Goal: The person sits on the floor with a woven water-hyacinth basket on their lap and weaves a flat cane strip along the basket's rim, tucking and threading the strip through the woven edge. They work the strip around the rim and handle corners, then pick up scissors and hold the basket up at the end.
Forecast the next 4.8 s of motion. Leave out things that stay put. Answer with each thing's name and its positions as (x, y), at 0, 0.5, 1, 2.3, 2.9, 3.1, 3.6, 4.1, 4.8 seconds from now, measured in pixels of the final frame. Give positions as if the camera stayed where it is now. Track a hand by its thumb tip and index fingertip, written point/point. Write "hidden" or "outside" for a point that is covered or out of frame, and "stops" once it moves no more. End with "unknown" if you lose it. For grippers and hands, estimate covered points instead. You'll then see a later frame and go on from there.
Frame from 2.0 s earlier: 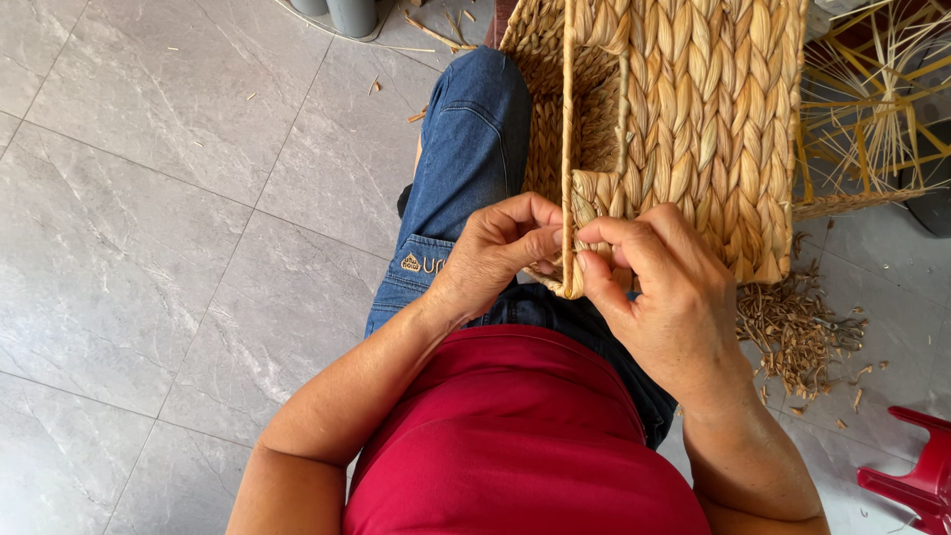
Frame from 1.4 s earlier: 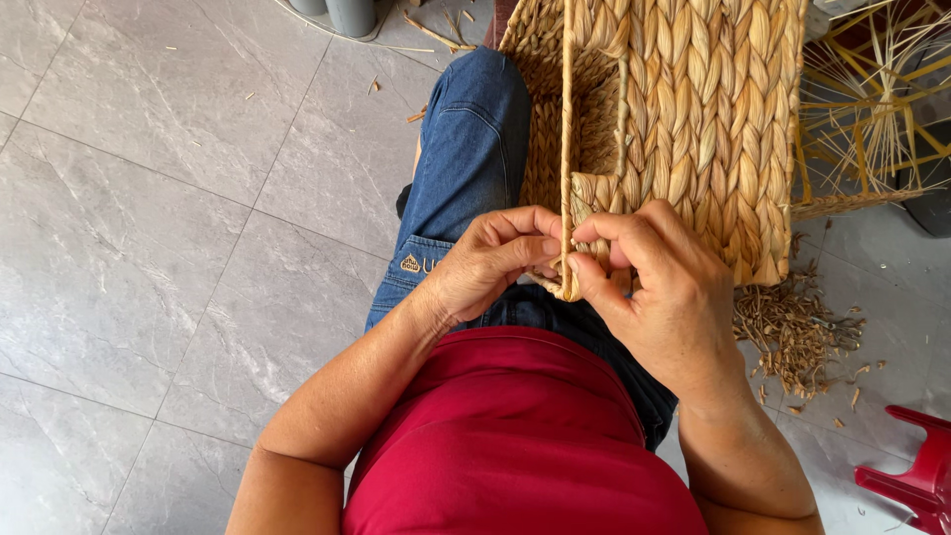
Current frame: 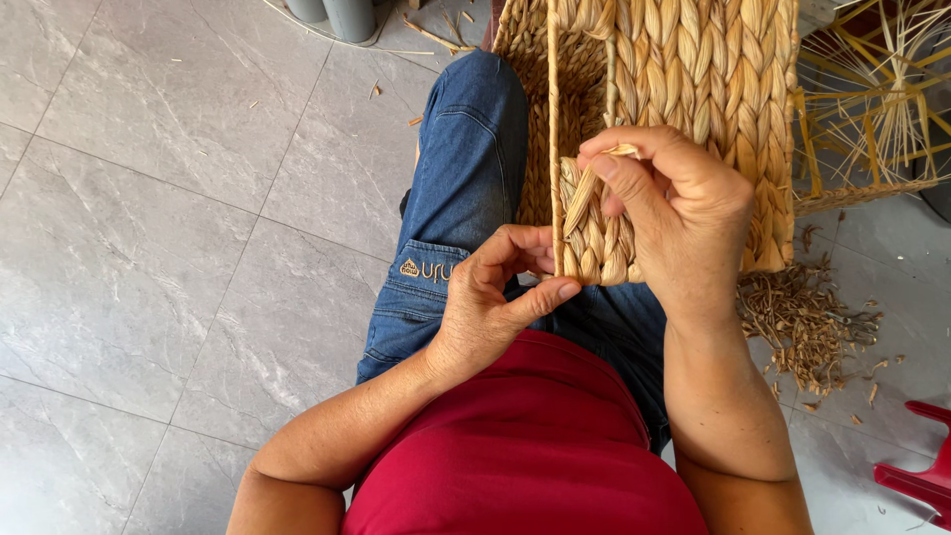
woven water-hyacinth basket: (654, 126) (658, 117) (660, 119) (652, 118) (644, 128) (639, 135) (613, 139) (674, 106) (586, 112)
flat tan weaving strip: (585, 190) (595, 230) hidden (543, 187) (532, 152) stops
left hand: (569, 290)/(561, 238) (545, 228)/(566, 211) (559, 221)/(568, 209) (521, 160)/(519, 163) (517, 266)/(545, 224) (568, 290)/(565, 276) (536, 280)/(538, 256) (592, 235)/(595, 203) (688, 256)/(658, 239)
right hand: (597, 157)/(595, 143) (600, 184)/(605, 178) (580, 208)/(593, 197) (598, 202)/(589, 196) (752, 221)/(750, 205) (714, 227)/(714, 213) (751, 230)/(762, 214) (812, 211)/(825, 174) (733, 240)/(721, 210)

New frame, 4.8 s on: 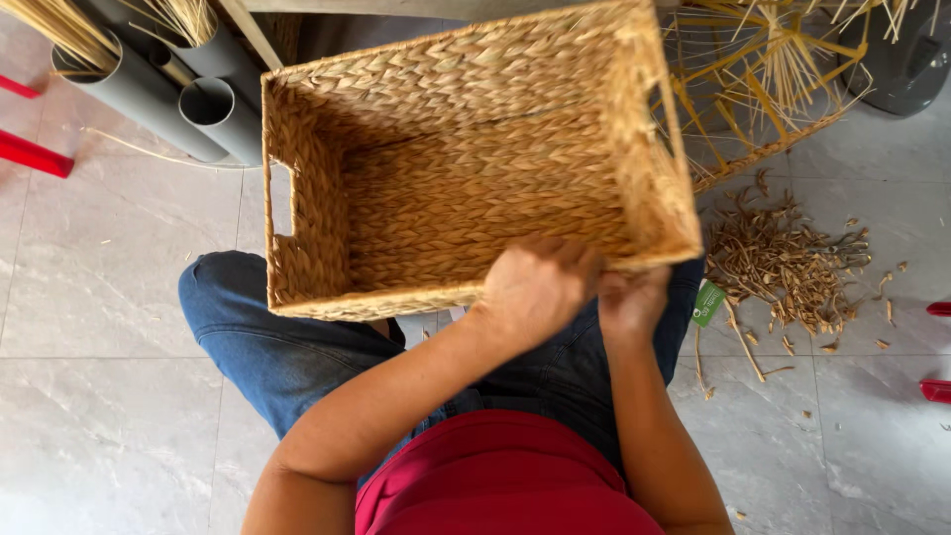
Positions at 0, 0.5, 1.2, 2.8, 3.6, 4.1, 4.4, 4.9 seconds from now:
woven water-hyacinth basket: (475, 171) (461, 208) (464, 235) (468, 248) (450, 215) stops
flat tan weaving strip: (369, 308) (369, 308) (369, 308) (369, 308) (617, 248) (612, 254) (609, 254) (587, 454)
yellow-handled scissors: hidden hidden hidden (627, 71) (670, 354) (661, 333) (659, 332) (704, 311)
left hand: (612, 283)/(579, 275) (560, 320)/(552, 298) (349, 306)/(355, 290) (344, 321)/(353, 312) (621, 238)/(610, 233) (606, 244)/(603, 248) (599, 239)/(599, 244) (594, 412)/(607, 387)
right hand: (665, 235)/(642, 211) (670, 244)/(630, 226) (653, 71)/(650, 58) (659, 80)/(644, 71) (706, 367)/(653, 351) (692, 339)/(648, 328) (671, 337)/(645, 326) (732, 325)/(692, 299)

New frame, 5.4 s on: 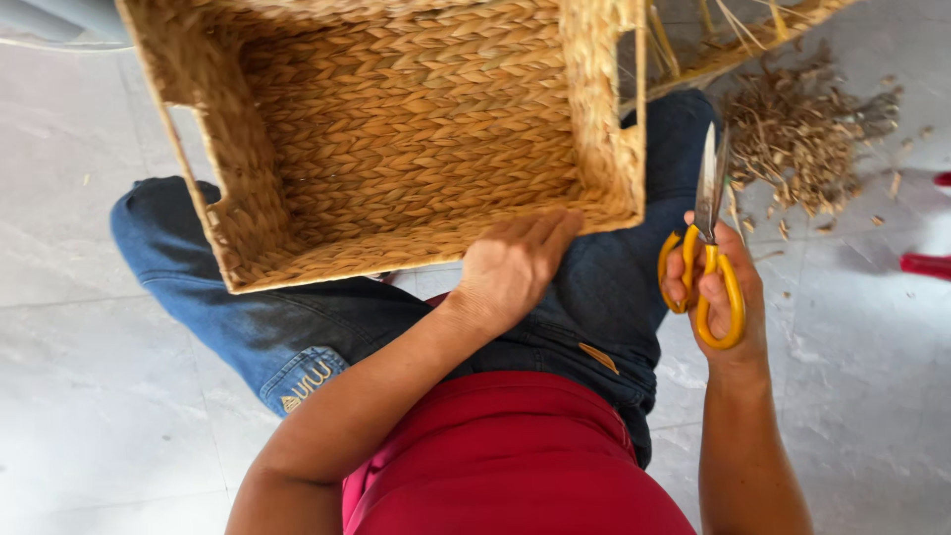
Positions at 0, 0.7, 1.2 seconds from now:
woven water-hyacinth basket: (409, 122) (430, 128) (436, 116)
yellow-handled scissors: (704, 245) (712, 221) (718, 207)
left hand: (553, 246)/(573, 208) (504, 262)/(504, 234) (352, 263)/(340, 235)
right hand: (711, 278)/(693, 215) (746, 239)/(704, 224) (750, 229)/(713, 209)

